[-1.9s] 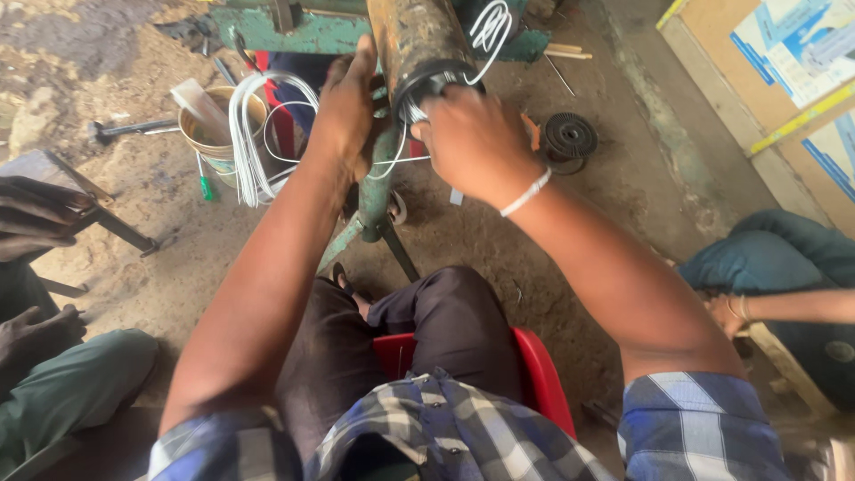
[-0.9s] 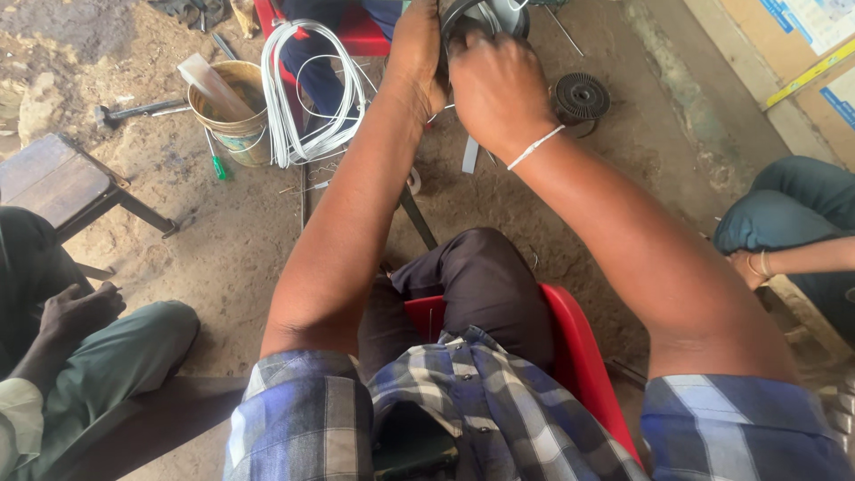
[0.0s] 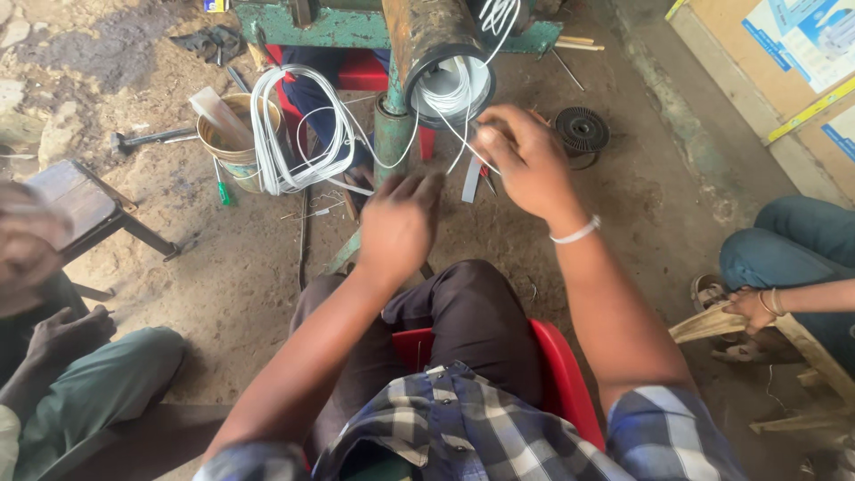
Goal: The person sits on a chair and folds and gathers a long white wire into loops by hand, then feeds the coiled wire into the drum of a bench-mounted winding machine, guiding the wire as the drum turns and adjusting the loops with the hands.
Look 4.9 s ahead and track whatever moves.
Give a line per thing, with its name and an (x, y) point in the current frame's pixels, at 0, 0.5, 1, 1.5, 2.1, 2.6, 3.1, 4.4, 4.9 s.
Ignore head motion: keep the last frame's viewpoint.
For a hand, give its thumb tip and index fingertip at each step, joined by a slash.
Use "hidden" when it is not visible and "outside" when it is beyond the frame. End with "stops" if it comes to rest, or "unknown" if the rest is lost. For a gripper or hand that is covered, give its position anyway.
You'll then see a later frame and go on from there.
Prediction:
white wire strand: (468, 142) (478, 151) (492, 133) (477, 141) (473, 154) (461, 154) (478, 146) (450, 143) (457, 149)
left hand: (433, 194)/(437, 175) (442, 163)/(448, 125) (443, 119)/(437, 112) (445, 100)/(454, 76) (453, 84)/(456, 73) (447, 76)/(437, 77) (453, 83)/(443, 72) (410, 8)/(455, 23) (411, 11)/(457, 30)
right hand: (482, 130)/(484, 126) (518, 29)/(510, 38) outside outside outside outside outside (453, 92)/(454, 90) (454, 86)/(458, 88)

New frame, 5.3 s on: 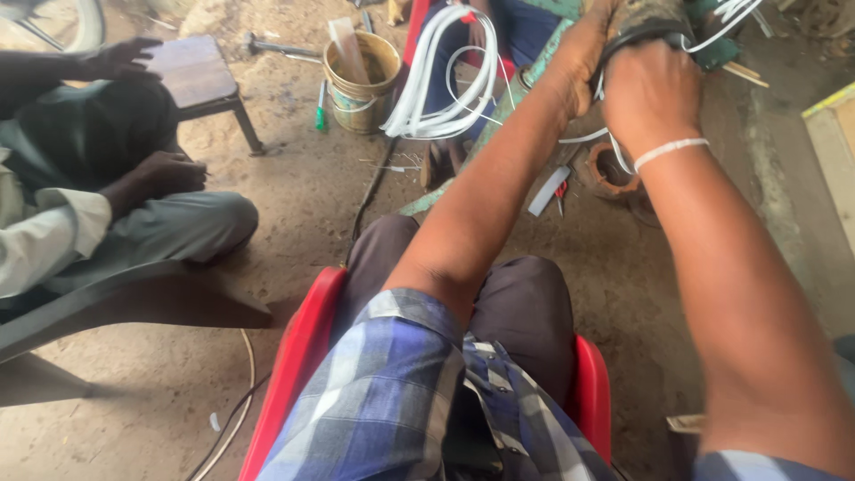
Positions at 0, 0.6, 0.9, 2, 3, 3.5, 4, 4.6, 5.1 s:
white wire strand: (612, 142) (608, 145) (591, 138) (603, 127) (599, 149) (605, 139) (625, 148) (593, 177) (639, 136)
left hand: outside/(671, 0) outside outside (644, 8)/(664, 33) (622, 67)/(616, 77) (625, 56)/(621, 62) (602, 86)/(634, 55) (561, 166)/(603, 140) (616, 131)/(623, 129)
right hand: (626, 71)/(630, 81) (631, 68)/(636, 79) (631, 54)/(630, 64) (626, 88)/(632, 75) unknown

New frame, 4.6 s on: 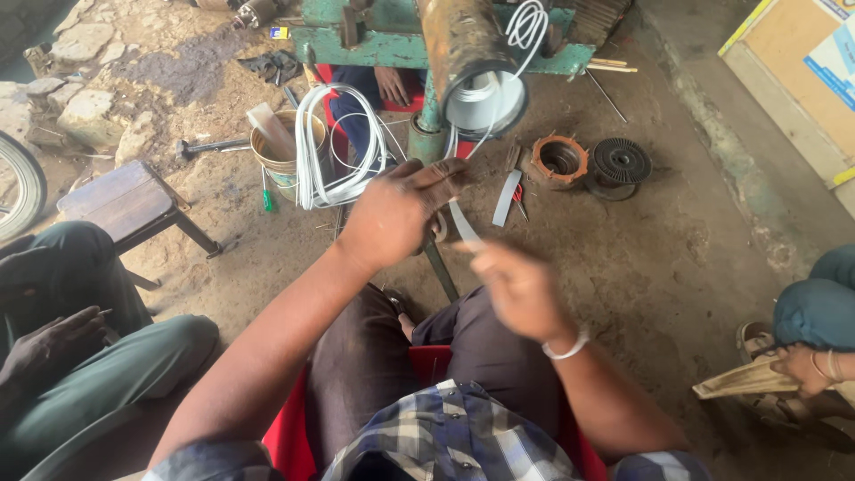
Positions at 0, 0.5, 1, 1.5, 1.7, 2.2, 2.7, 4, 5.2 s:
white wire strand: (461, 218) (495, 167) (476, 161) (442, 159) (424, 139) (445, 147) (468, 157) stops
left hand: (440, 212)/(463, 182) (477, 168)/(486, 162) (469, 194)/(480, 162) (432, 201)/(445, 174) (418, 188)/(425, 162) (405, 232)/(414, 220) (457, 356)/(449, 349) (442, 290)/(448, 294) (492, 113)/(473, 76)
right hand: (493, 254)/(482, 246) (503, 204)/(496, 187) (513, 165)/(476, 167) (521, 195)/(482, 197) (489, 245)/(459, 255) (458, 294)/(452, 294) (453, 312)/(454, 304) (472, 281)/(464, 277) (469, 279)/(465, 281)

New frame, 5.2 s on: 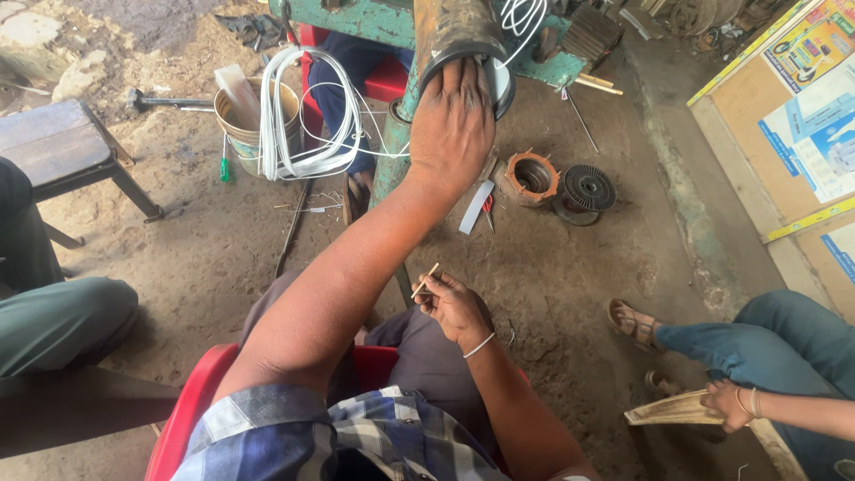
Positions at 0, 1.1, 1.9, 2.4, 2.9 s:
thin wooden stick: (425, 281) (421, 271) (434, 266) (438, 220) hidden
left hand: (481, 103)/(467, 59) (452, 130)/(438, 111) (420, 246)/(442, 203) (403, 211)/(418, 202) (527, 7)/outside
right hand: (430, 278)/(425, 280) (419, 284)/(414, 280) (446, 282)/(442, 273) (452, 233)/(445, 214) (453, 113)/(460, 94)

